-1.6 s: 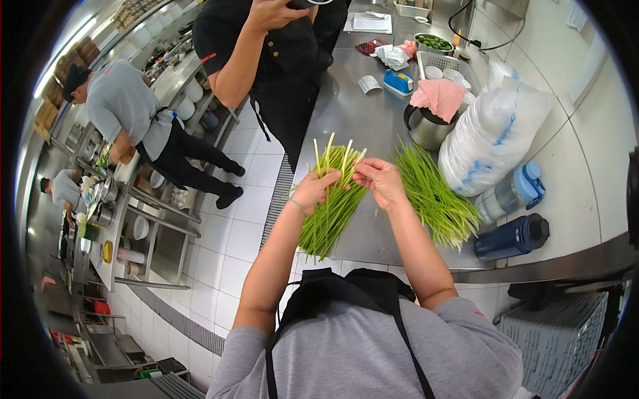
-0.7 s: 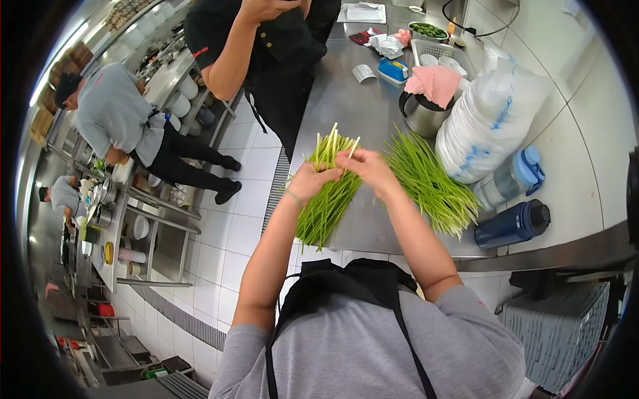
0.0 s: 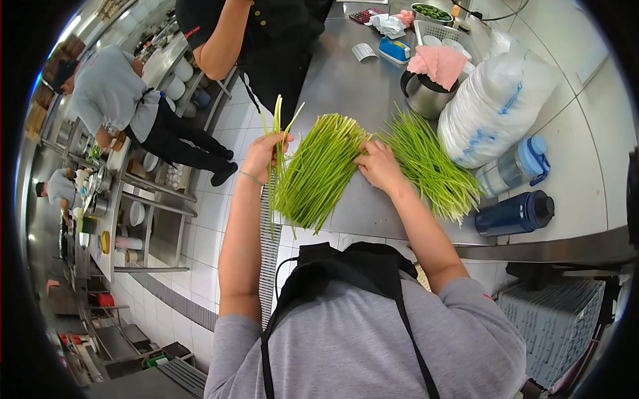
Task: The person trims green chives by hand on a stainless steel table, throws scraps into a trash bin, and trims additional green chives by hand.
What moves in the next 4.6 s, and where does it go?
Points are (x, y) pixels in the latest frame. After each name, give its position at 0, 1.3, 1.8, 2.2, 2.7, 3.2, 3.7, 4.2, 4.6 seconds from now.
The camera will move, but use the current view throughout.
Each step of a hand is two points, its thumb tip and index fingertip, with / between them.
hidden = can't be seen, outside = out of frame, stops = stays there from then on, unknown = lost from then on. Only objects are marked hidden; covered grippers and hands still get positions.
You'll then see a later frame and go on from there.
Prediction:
small bunch of green chives: (275, 155) (295, 142) (292, 149) (313, 147) (306, 158) (314, 160) (299, 165) (294, 163) (315, 152)
left hand: (281, 131)/(290, 139) (314, 125)/(316, 134) (312, 141)/(311, 141) (337, 138)/(336, 141) (324, 149)/(324, 154) (338, 156)/(330, 165) (321, 152)/(320, 155) (314, 144)/(307, 156) (341, 147)/(340, 146)
right hand: (363, 162)/(358, 159) (360, 134)/(362, 133) (345, 124)/(348, 129) (351, 126)/(351, 131) (371, 126)/(370, 127) (362, 151)/(362, 149) (365, 159)/(367, 162) (351, 121)/(356, 126) (355, 115)/(359, 123)

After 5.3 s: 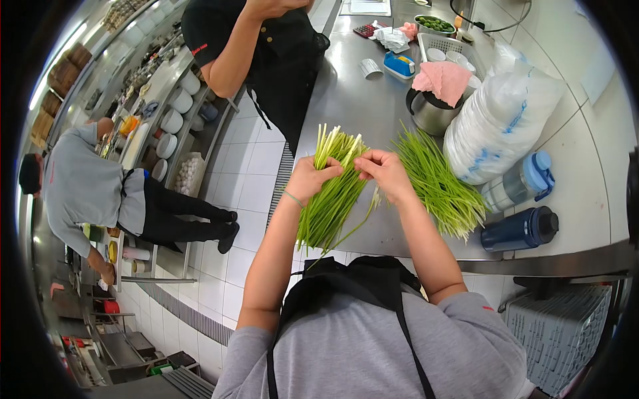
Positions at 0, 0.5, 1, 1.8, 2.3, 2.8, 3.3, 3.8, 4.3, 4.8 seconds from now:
small bunch of green chives: (318, 175) (317, 175) (320, 178) (324, 181) (308, 181) (333, 185) (337, 190) (337, 196) (312, 186) (340, 182)
left hand: (341, 165)/(341, 165) (342, 166)/(340, 167) (342, 170)/(339, 169) (345, 173)/(343, 179) (318, 173)/(323, 181) (352, 171)/(349, 178) (358, 181)/(350, 188) (354, 201)/(349, 202) (329, 178)/(332, 181) (344, 205)/(344, 178)
right hand: (355, 159)/(355, 160) (360, 159)/(360, 162) (353, 166)/(352, 170) (356, 158)/(357, 161) (373, 170)/(376, 171) (375, 177)/(372, 173) (377, 173)/(374, 170) (367, 196)/(366, 195) (369, 194)/(369, 191) (351, 191)/(340, 167)

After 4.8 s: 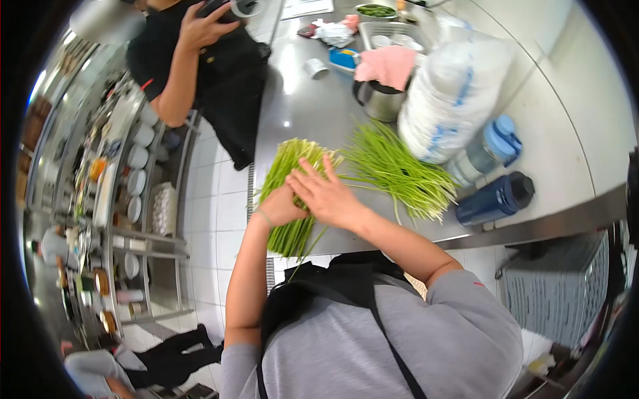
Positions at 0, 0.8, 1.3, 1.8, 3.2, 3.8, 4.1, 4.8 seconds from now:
small bunch of green chives: (298, 190) (402, 160) (398, 168) hidden hidden hidden hidden hidden
few green chive stalks: hidden hidden hidden hidden (312, 192) (305, 215) stops
left hand: (306, 211)/(302, 184) (289, 178)/(281, 183) (289, 207)/(283, 213) (322, 225)/(317, 220) (298, 186)/(292, 173) (313, 181)/(311, 180) (315, 183)/(316, 183) (312, 184)/(309, 178)
right hand: (309, 196)/(292, 175) (427, 172)/(428, 166) (428, 175)/(432, 169) (345, 202)/(341, 193) (329, 172)/(325, 162) (324, 174)/(321, 170) (325, 174)/(322, 169) (321, 181)/(319, 180)

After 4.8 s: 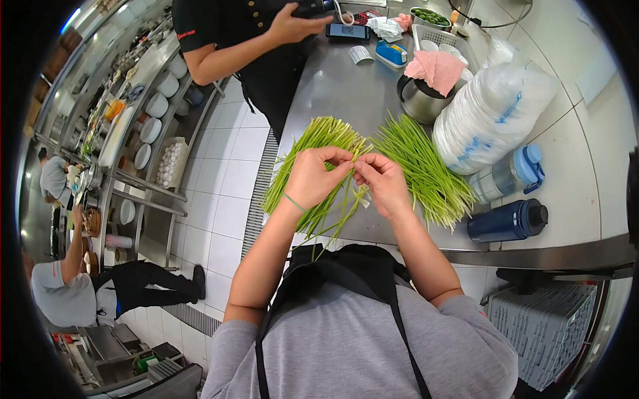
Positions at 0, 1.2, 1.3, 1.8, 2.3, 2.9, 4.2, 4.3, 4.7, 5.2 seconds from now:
few green chive stalks: (334, 193) (321, 197) (323, 199) (328, 197) (288, 204) (300, 197) (299, 201) (295, 199) (303, 201) (308, 194)
left hand: (349, 161)/(347, 155) (343, 172)/(337, 171) (346, 182)/(339, 180) (348, 193)/(341, 190) (316, 198)/(309, 195) (322, 191)/(316, 189) (315, 196)/(312, 198) (311, 193)/(309, 196) (320, 196)/(319, 200) (328, 187)/(322, 193)
right hand: (358, 160)/(355, 159) (390, 175)/(389, 172) (387, 184)/(389, 181) (365, 182)/(362, 184) (378, 159)/(377, 162) (339, 164)/(337, 167) (353, 178)/(355, 182) (357, 186)/(361, 186) (354, 152)/(351, 153) (356, 175)/(352, 171)

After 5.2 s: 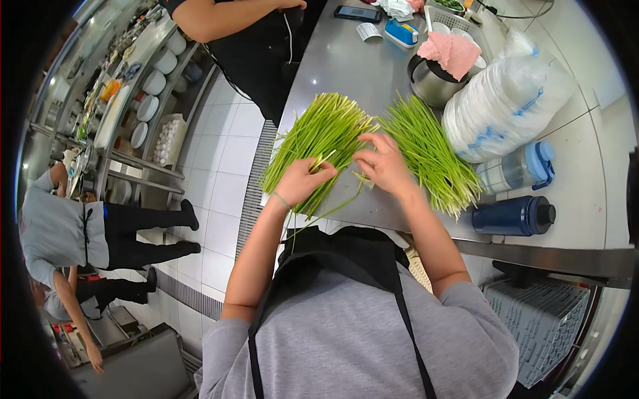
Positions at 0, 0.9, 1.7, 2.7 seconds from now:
few green chive stalks: (310, 175) (299, 177) (322, 171) (293, 186)
left hand: (332, 168)/(325, 174) (319, 173)/(313, 185) (345, 173)/(340, 175) (310, 186)/(308, 194)
right hand: (363, 156)/(359, 152) (378, 165)/(374, 162) (369, 151)/(367, 146) (377, 136)/(372, 135)

